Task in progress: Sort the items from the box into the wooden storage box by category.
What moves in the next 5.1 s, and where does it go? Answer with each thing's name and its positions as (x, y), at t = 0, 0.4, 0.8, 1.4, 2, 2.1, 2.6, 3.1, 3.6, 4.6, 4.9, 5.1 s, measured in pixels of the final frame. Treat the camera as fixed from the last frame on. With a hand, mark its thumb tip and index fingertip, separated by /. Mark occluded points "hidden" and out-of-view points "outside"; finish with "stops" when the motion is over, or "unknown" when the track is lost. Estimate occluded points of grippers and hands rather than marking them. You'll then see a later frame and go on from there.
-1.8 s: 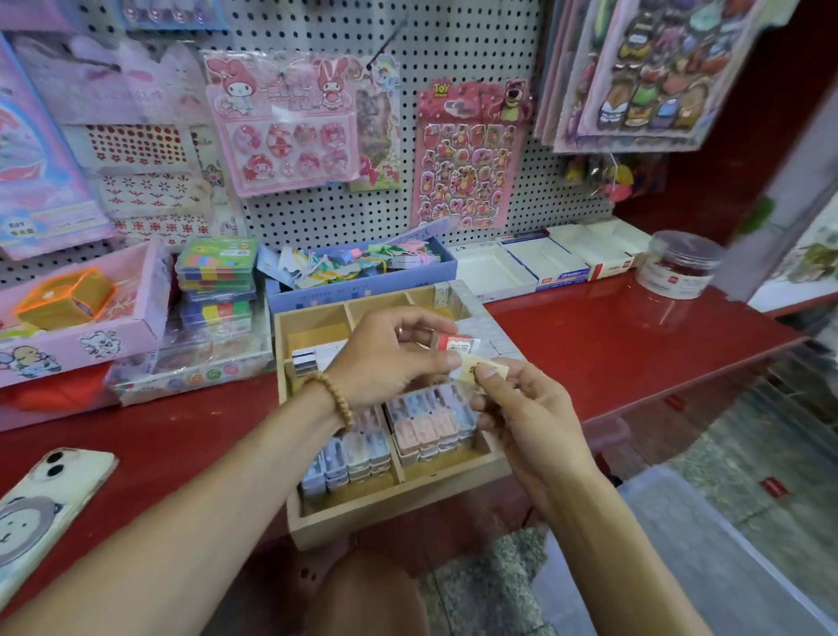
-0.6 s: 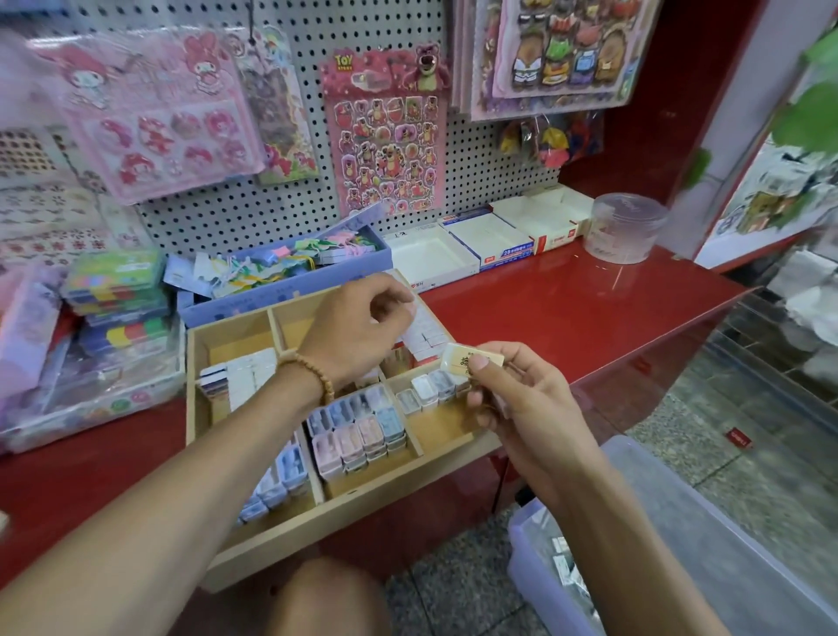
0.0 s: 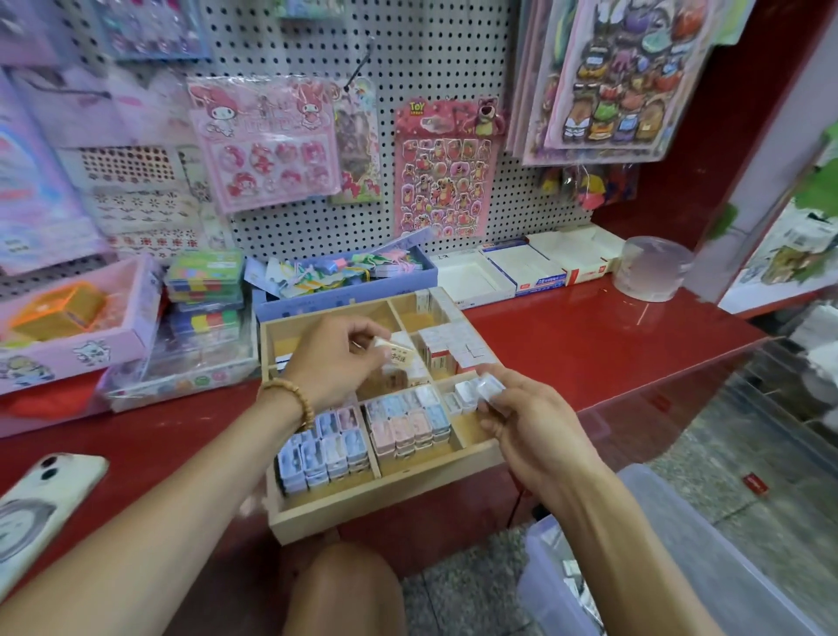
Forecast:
tan eraser: (392, 354) (390, 363) (394, 369) (415, 377) (415, 377) (415, 377) (415, 377) hidden hidden hidden hidden hidden
small white eraser: (488, 387) (491, 379) (482, 370) (468, 331) (426, 294) (425, 294) (426, 289) hidden hidden hidden hidden hidden
left hand: (389, 346)/(394, 337) (397, 359)/(397, 352) (406, 376)/(402, 359) (463, 332)/(469, 312) (425, 298)/(431, 288) (425, 300)/(429, 290) (429, 288)/(427, 285) (534, 334)/(537, 326) (705, 574)/(697, 556) (605, 562)/(584, 557) stops
right hand: (486, 403)/(465, 370) (483, 384)/(487, 372) (480, 376)/(488, 371) (472, 342)/(477, 338) (542, 328)/(536, 318) (546, 330)/(541, 320) (556, 331)/(550, 323) (667, 380)/(659, 368) outside (634, 572)/(641, 579) (607, 540)/(619, 569) (602, 547)/(627, 571)

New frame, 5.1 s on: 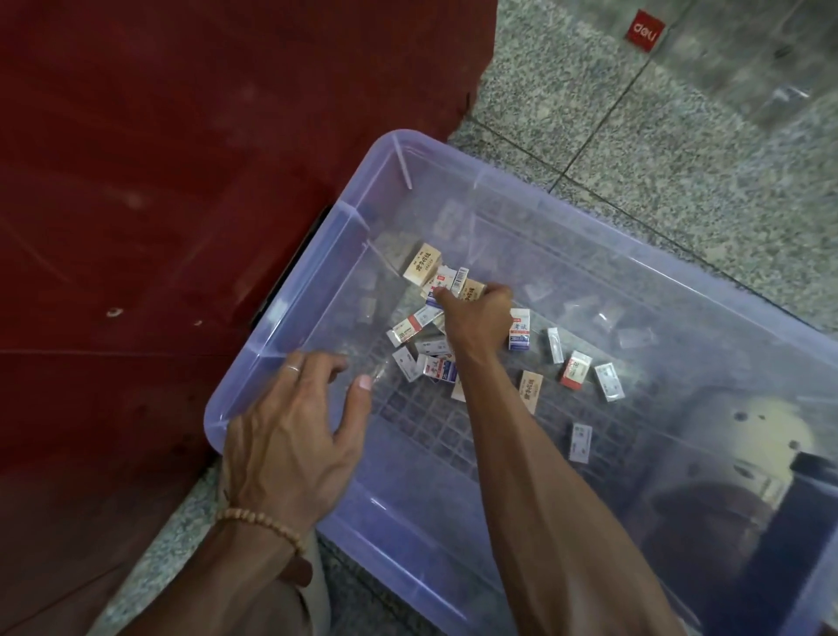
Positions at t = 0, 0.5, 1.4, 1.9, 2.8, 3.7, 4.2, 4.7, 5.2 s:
blue and white eraser: hidden hidden (478, 324) (458, 352) hidden hidden hidden hidden hidden
white eraser with red end: hidden hidden (515, 323) (534, 339) hidden hidden hidden hidden hidden
left hand: (362, 375)/(346, 373) (361, 374)/(345, 372) (358, 378)/(343, 371) (384, 386)/(400, 385) unknown
right hand: (431, 286)/(476, 290) (420, 292)/(430, 284) (465, 336)/(471, 333) (422, 363)/(432, 344) unknown

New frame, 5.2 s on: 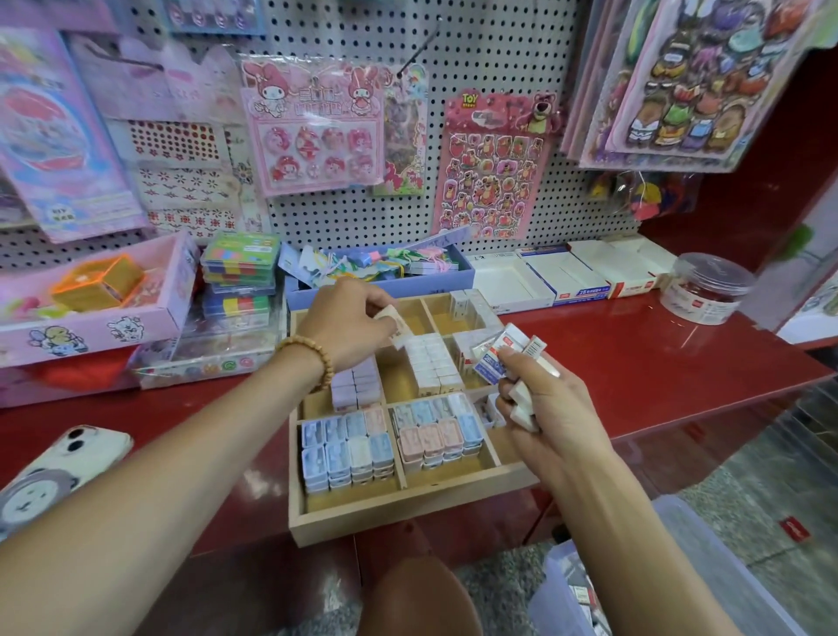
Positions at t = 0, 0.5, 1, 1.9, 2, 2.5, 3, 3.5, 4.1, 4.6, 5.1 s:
tan eraser: (394, 325) (393, 354) stops
small white eraser: (486, 346) (475, 345) (463, 345) (462, 290) (453, 295) (464, 299) hidden hidden hidden hidden hidden
blue and white eraser: (500, 354) (492, 351) (479, 352) (527, 308) (536, 309) (535, 310) (525, 313) (411, 325) (313, 361) stops
white eraser with red end: (533, 349) (522, 341) (508, 342) (555, 304) (564, 305) (562, 306) (555, 310) (504, 334) (430, 368) (422, 373) (414, 371)
blue and white eraser: (524, 418) (517, 409) (505, 410) (542, 359) (550, 357) (553, 357) (546, 367) (509, 415) (478, 429) (451, 442) (444, 441)
tan eraser: (522, 396) (515, 389) (503, 389) (541, 342) (548, 341) (550, 341) (543, 349) (510, 388) (458, 394) (451, 399) (445, 396)
left hand: (390, 317)/(401, 316) (398, 342)/(399, 343) (399, 341)/(401, 337) (460, 289)/(463, 274) (452, 293)/(459, 284) (466, 305)/(470, 294) (511, 310)/(509, 311) (404, 329)/(407, 320) (314, 361)/(317, 360) (322, 363)/(327, 352) (327, 324)/(331, 326)
right hand: (491, 354)/(499, 351) (487, 350)/(484, 340) (473, 350)/(469, 339) (522, 309)/(524, 306) (531, 309)/(529, 305) (534, 310)/(529, 309) (522, 316)/(520, 312) (504, 323)/(483, 341) (410, 357)/(422, 358) (408, 368)/(413, 362) (395, 367)/(408, 361)

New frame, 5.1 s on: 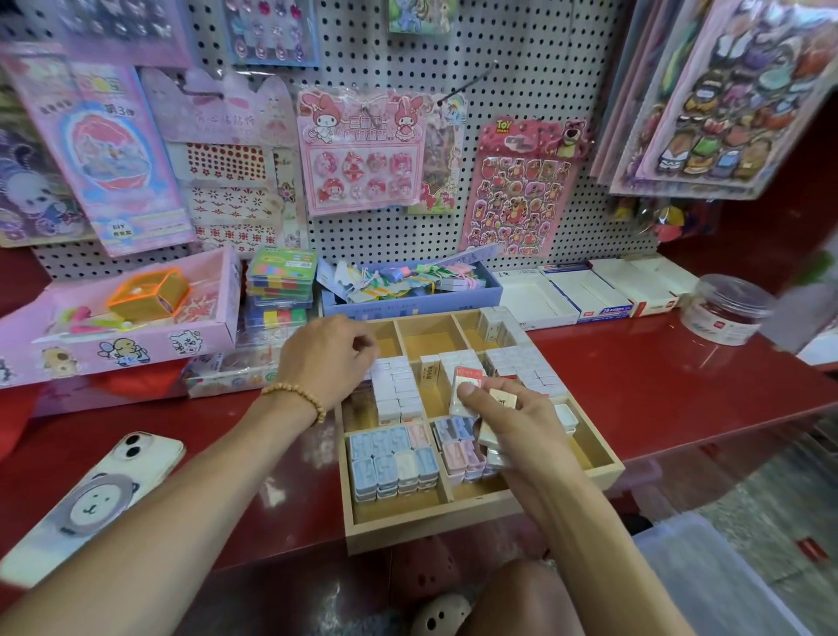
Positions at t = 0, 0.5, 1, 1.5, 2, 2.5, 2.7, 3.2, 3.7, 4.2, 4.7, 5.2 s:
white eraser with red end: (466, 389) (497, 393) (508, 371) (512, 378) hidden hidden hidden hidden hidden hidden hidden hidden
blue and white eraser: (496, 458) (524, 457) (598, 442) (602, 423) (578, 406) (442, 390) (362, 373) (362, 383) hidden hidden hidden hidden
tan eraser: (496, 414) (520, 430) (600, 411) (612, 407) (588, 382) (512, 389) (496, 395) (493, 395) (479, 392) (445, 373) (435, 365) (433, 366)
left hand: (374, 341)/(376, 343) (496, 406)/(502, 378) (506, 375)/(507, 356) (506, 386)/(512, 374) (579, 391)/(564, 387) (435, 387)/(442, 376) (366, 371)/(368, 356) (360, 386)/(368, 376) (400, 349)/(410, 349) (456, 368)/(461, 352) (436, 361)/(445, 354) (442, 373)/(445, 351)
right hand: (453, 387)/(456, 379) (512, 363)/(487, 392) (606, 407)/(584, 381) (611, 412)/(606, 393) (579, 390)/(588, 369) (509, 400)/(518, 387) (495, 405)/(499, 388) (489, 416)/(500, 405) (478, 414)/(489, 401) (518, 392)/(514, 384) (615, 383)/(608, 369) (630, 393)/(624, 382)

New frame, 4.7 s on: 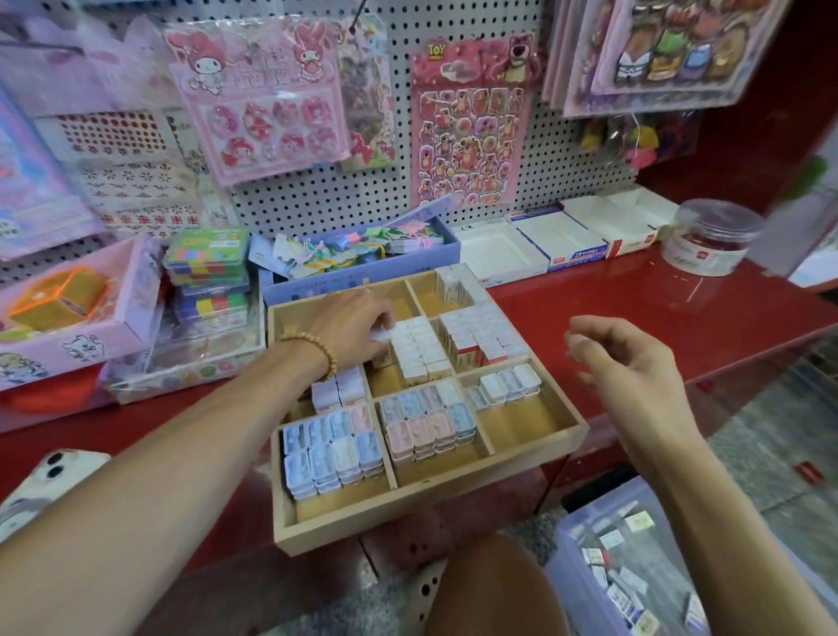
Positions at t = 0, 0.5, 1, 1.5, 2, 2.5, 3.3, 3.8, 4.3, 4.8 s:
small white eraser: hidden hidden hidden hidden (628, 575) (628, 575) (628, 575) (628, 575) (628, 575) (681, 556)
bunch of tan erasers: hidden hidden (641, 522) (641, 522) (641, 522) (641, 522) (638, 525) (631, 602) (644, 596) (730, 595)
left hand: (382, 334)/(392, 325) (390, 346)/(393, 321) (515, 362)/(518, 348) (774, 570)/(777, 561) (709, 612)/(702, 602) (639, 562)/(614, 552) (638, 556)/(619, 550) (633, 555)/(616, 547) (634, 556)/(617, 548) (665, 537)/(653, 526)
right hand: (572, 337)/(564, 322) (589, 347)/(582, 334) (755, 401)/(744, 377) outside outside (648, 545)/(657, 547) (627, 526)/(641, 527) (621, 618)/(626, 589) (628, 600)/(635, 583) (695, 588)/(688, 574)

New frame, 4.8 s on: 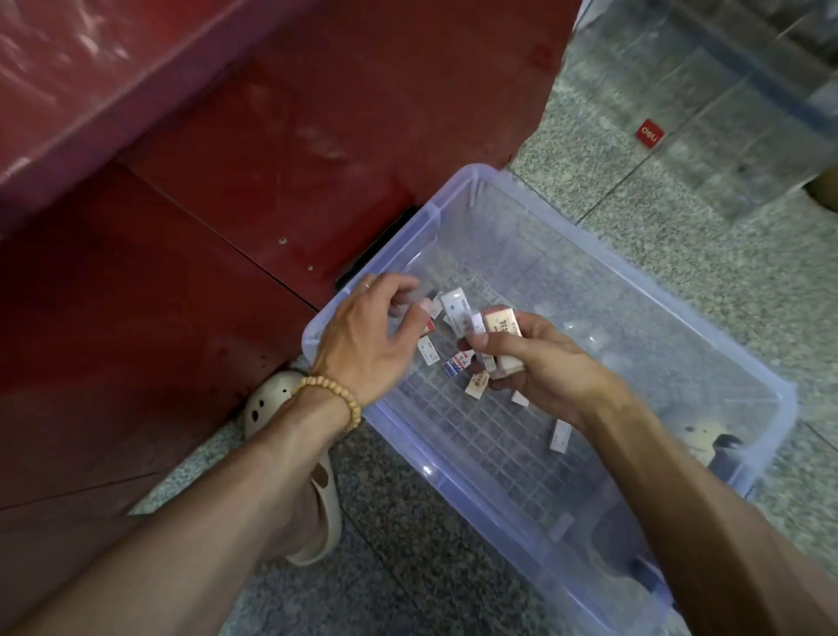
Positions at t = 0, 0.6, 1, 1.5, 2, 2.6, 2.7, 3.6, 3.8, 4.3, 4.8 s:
small white eraser: (457, 311) (346, 226) hidden outside outside hidden hidden hidden hidden hidden hidden
blue and white eraser: (482, 338) (445, 292) hidden hidden hidden hidden hidden hidden hidden outside outside
bunch of tan erasers: (503, 338) (565, 359) hidden hidden hidden hidden hidden hidden hidden hidden hidden
left hand: (426, 298)/(419, 288) (310, 194)/(305, 147) unknown
right hand: (464, 347)/(464, 329) (428, 337)/(461, 299) unknown

